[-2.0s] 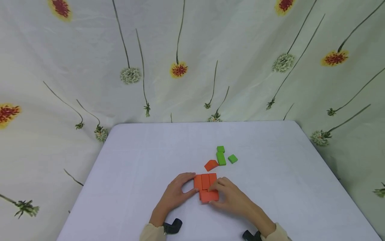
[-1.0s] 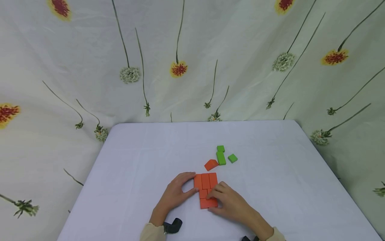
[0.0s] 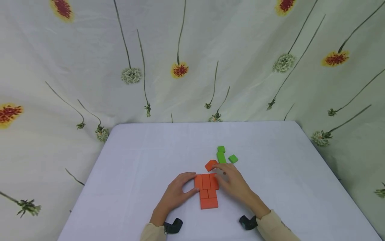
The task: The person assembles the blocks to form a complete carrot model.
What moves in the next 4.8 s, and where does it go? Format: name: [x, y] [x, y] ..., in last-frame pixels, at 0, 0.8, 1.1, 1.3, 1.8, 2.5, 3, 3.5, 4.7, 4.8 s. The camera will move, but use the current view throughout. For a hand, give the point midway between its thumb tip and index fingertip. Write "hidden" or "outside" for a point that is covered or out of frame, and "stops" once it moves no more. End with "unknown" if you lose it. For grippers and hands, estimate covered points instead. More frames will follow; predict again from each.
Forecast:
orange triangular block: [211, 165] [211, 165] [211, 166] [211, 166] [213, 165] [213, 171] [211, 188] [210, 204] [210, 211] [210, 211]
right hand: [206, 172] [206, 163] [205, 165] [205, 167] [206, 166] [206, 172] [206, 187] [205, 204] [207, 205] [208, 201]

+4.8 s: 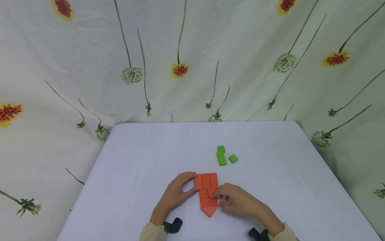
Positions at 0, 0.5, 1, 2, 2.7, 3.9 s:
green rectangular block: [221, 159] [221, 159] [221, 158] [219, 159] [208, 165] [205, 170]
right hand: [208, 201] [211, 173] [214, 162] [213, 161] [203, 165] [203, 167]

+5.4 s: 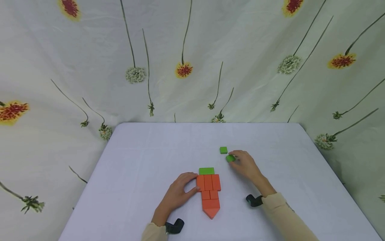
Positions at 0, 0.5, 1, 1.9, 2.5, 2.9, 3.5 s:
small green square block: [230, 159] [219, 162] [216, 165] stops
small green square block: [224, 150] [224, 150] [224, 150] [224, 150] [223, 150] [222, 150] [207, 155]
right hand: [222, 158] [211, 163] [208, 166] [215, 150] [216, 150] [217, 150] [201, 155]

